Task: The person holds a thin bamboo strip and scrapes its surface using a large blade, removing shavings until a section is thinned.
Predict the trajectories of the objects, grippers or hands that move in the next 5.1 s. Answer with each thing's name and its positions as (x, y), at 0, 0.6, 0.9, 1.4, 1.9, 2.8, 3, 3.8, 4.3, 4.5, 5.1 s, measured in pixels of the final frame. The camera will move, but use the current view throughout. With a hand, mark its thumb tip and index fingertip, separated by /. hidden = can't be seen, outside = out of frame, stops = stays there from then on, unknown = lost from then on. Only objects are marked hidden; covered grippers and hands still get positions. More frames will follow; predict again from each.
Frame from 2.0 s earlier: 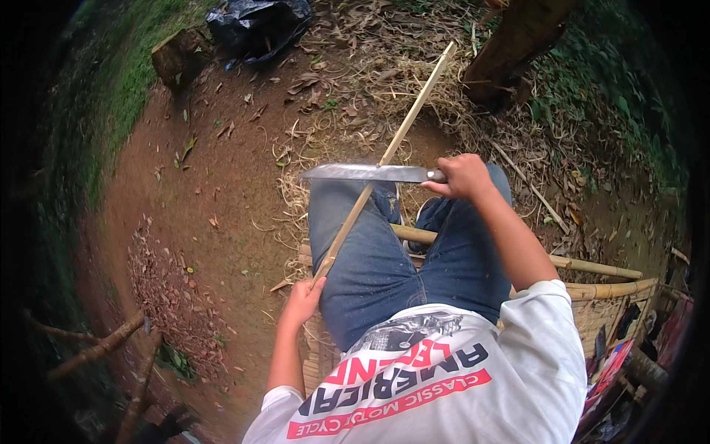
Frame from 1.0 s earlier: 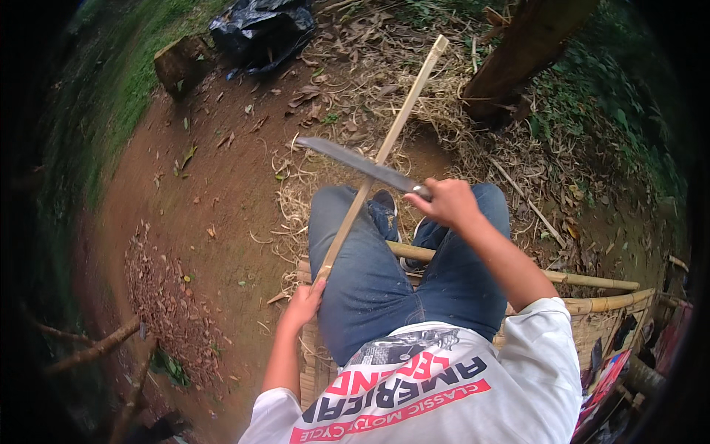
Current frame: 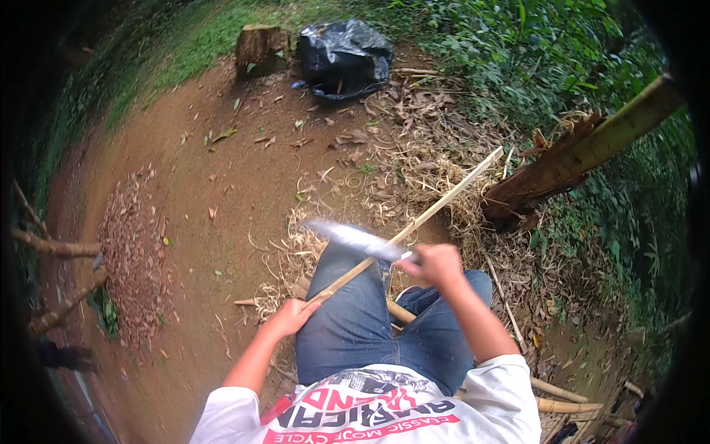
thin bamboo strip: (402, 235) (396, 240) (404, 245) (390, 231) (405, 213) (404, 208) (422, 231) (404, 267) (392, 264) (387, 273) (386, 270)
machete with wooden handle: (369, 244) (334, 258) (466, 200) (350, 244) (522, 232) (506, 264) (525, 280) (485, 280) (493, 262) (454, 276) (461, 269)
left hand: (319, 304)/(305, 319) (325, 301)/(317, 311) (330, 298)/(321, 306) (316, 302)/(307, 315) (317, 296)/(310, 306) (299, 300)/(288, 308) (311, 309)/(290, 311) (305, 319)/(283, 318) (287, 319)/(270, 319) (284, 305)/(271, 305) (286, 309)/(272, 308)
right hand: (399, 261)/(424, 260) (362, 277)/(388, 271) (482, 228)/(497, 238) (377, 268)/(401, 266) (513, 264)/(505, 283) (470, 296)/(466, 311) (484, 308)/(479, 322) (450, 309)/(452, 316) (465, 284)/(466, 294) (438, 304)/(442, 313) (437, 295)/(440, 300)

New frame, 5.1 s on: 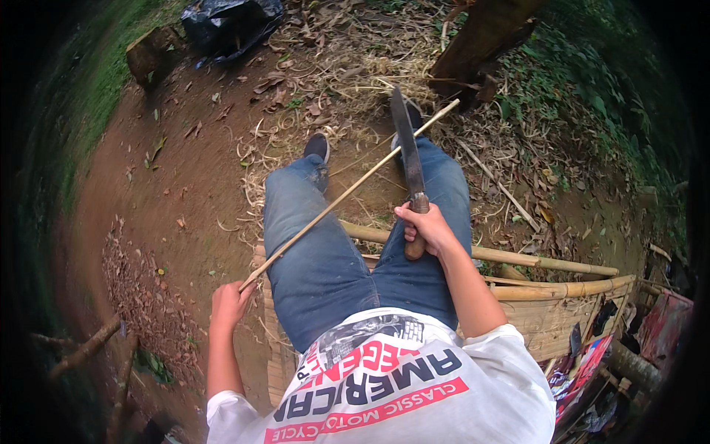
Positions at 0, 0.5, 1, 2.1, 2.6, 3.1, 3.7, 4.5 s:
thin bamboo strip: (338, 200) (344, 189) (323, 209) (328, 213) (331, 201) (330, 197) (330, 203) (333, 185)
machete with wooden handle: (413, 169) (413, 153) (391, 175) (368, 190) (344, 196) (359, 174) (366, 185) (361, 177)
left hand: (255, 285)/(244, 290) (263, 279)/(250, 285) (262, 274)/(250, 276) (289, 270)/(277, 269) (287, 268)/(277, 268) (290, 265)/(278, 270) (287, 264)/(275, 268) (290, 258)/(279, 263)
right hand: (395, 209)/(403, 213) (401, 185)/(408, 199) (390, 213)/(399, 223) (370, 233)/(383, 233) (364, 236)/(379, 232) (365, 219)/(373, 216) (384, 233)/(391, 225) (379, 226)/(384, 218)

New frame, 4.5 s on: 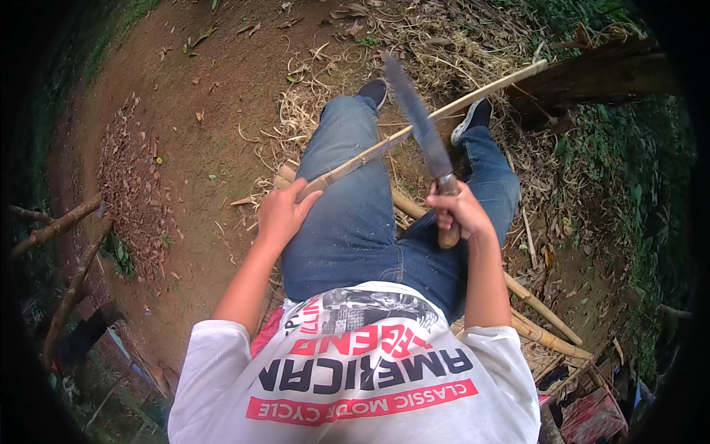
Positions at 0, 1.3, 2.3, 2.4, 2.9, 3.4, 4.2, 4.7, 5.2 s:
thin bamboo strip: (397, 138) (391, 138) (384, 125) (385, 125) (383, 129) (382, 129) (377, 130) (375, 130) (382, 76)
machete with wooden handle: (432, 144) (397, 161) (377, 160) (378, 161) (400, 150) (383, 159) (370, 169) (369, 165) (419, 154)
left hand: (319, 193)/(303, 194) (321, 193)/(302, 195) (318, 191)/(301, 192) (319, 191)/(301, 192) (321, 192)/(303, 192) (321, 192)/(302, 193) (312, 195)/(303, 195) (314, 192)/(305, 194) (326, 165)/(325, 170)
right hand: (428, 200)/(435, 194) (415, 220)/(419, 207) (397, 216)/(409, 201) (398, 217)/(408, 202) (415, 211)/(420, 194) (409, 218)/(409, 206) (404, 221)/(404, 204) (401, 221)/(401, 205) (398, 218)/(410, 212)

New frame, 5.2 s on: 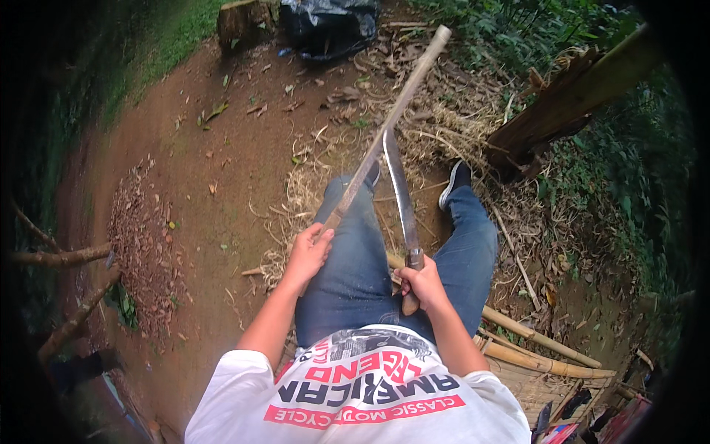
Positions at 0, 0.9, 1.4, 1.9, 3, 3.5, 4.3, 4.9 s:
thin bamboo strip: (372, 155) (356, 191) (361, 234) (361, 220) (350, 230) (349, 232) (352, 230) (349, 224)
machete with wooden handle: (406, 216) (469, 221) (501, 216) (492, 222) (352, 228) (413, 191) (362, 220) (428, 166)
left hand: (332, 231)/(330, 236) (392, 222)/(390, 223) (396, 326)/(409, 291) (287, 200)/(292, 187) (311, 268)/(299, 274) (314, 264)/(306, 264) (315, 262)/(310, 258) (313, 258)/(306, 257)
right hand: (394, 271)/(403, 265) (433, 271)/(442, 270) (481, 276)/(491, 267) (490, 271)/(497, 261) (390, 263)/(398, 249) (450, 229)/(453, 224) (414, 247)/(418, 238) (466, 212)/(471, 209)

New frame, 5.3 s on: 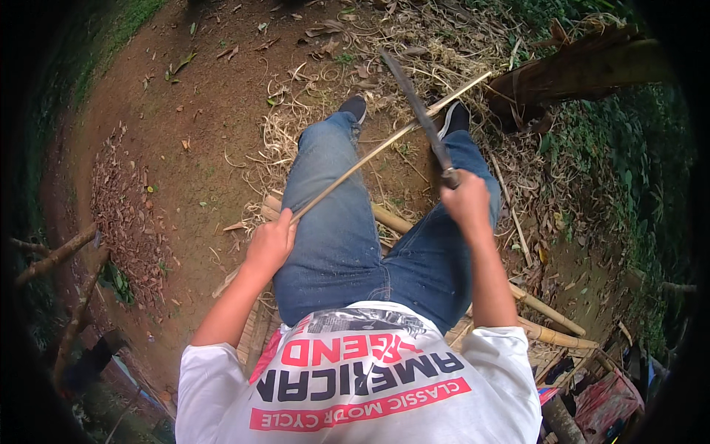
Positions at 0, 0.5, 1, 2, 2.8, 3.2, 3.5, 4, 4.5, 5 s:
thin bamboo strip: (346, 175) (355, 136) (348, 175) (333, 185) (336, 183) (331, 184) (331, 189) (333, 177) (336, 174) (332, 169)
machete with wooden handle: (428, 125) (379, 148) (413, 136) (333, 179) (453, 110) (315, 183) (359, 151) (508, 98) (401, 138) (401, 153)
left hand: (296, 223)/(288, 221) (309, 219)/(299, 221) (311, 232)/(299, 228) (297, 231)/(289, 240) (303, 226)/(296, 236) (301, 229)/(292, 232) (304, 228)/(293, 232) (300, 228)/(293, 231) (300, 222)/(292, 235) (302, 210)/(289, 223)
right hand: (448, 184)/(452, 181) (390, 217)/(401, 220) (396, 211)/(406, 224) (357, 223)/(380, 229) (457, 141)/(469, 169) (346, 210)/(376, 208) (387, 182)/(417, 184) (507, 129)/(515, 154) (412, 184)/(418, 202) (411, 205)/(419, 223)

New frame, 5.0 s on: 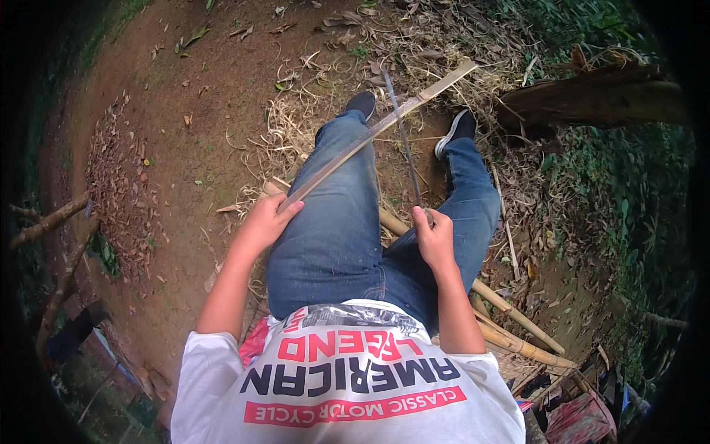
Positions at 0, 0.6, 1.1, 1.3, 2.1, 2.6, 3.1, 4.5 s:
thin bamboo strip: (336, 163) (324, 188) (329, 185) (333, 185) (337, 181) (343, 178) (344, 177) (359, 151)
machete with wooden handle: (408, 155) (396, 150) (323, 182) (332, 175) (342, 162) (364, 140) (387, 134) (350, 142)
left hand: (302, 202)/(287, 214) (294, 227)/(286, 234) (295, 225)/(291, 240) (297, 225)/(293, 240) (302, 220)/(295, 237) (310, 217)/(298, 233) (312, 214)/(300, 229) (302, 207)/(295, 221)
right hand: (412, 209)/(418, 227) (400, 208)/(405, 222) (351, 210)/(381, 211) (366, 204)/(398, 203) (367, 197)/(397, 199) (383, 181)/(412, 186) (405, 172)/(432, 181) (369, 178)/(397, 185)

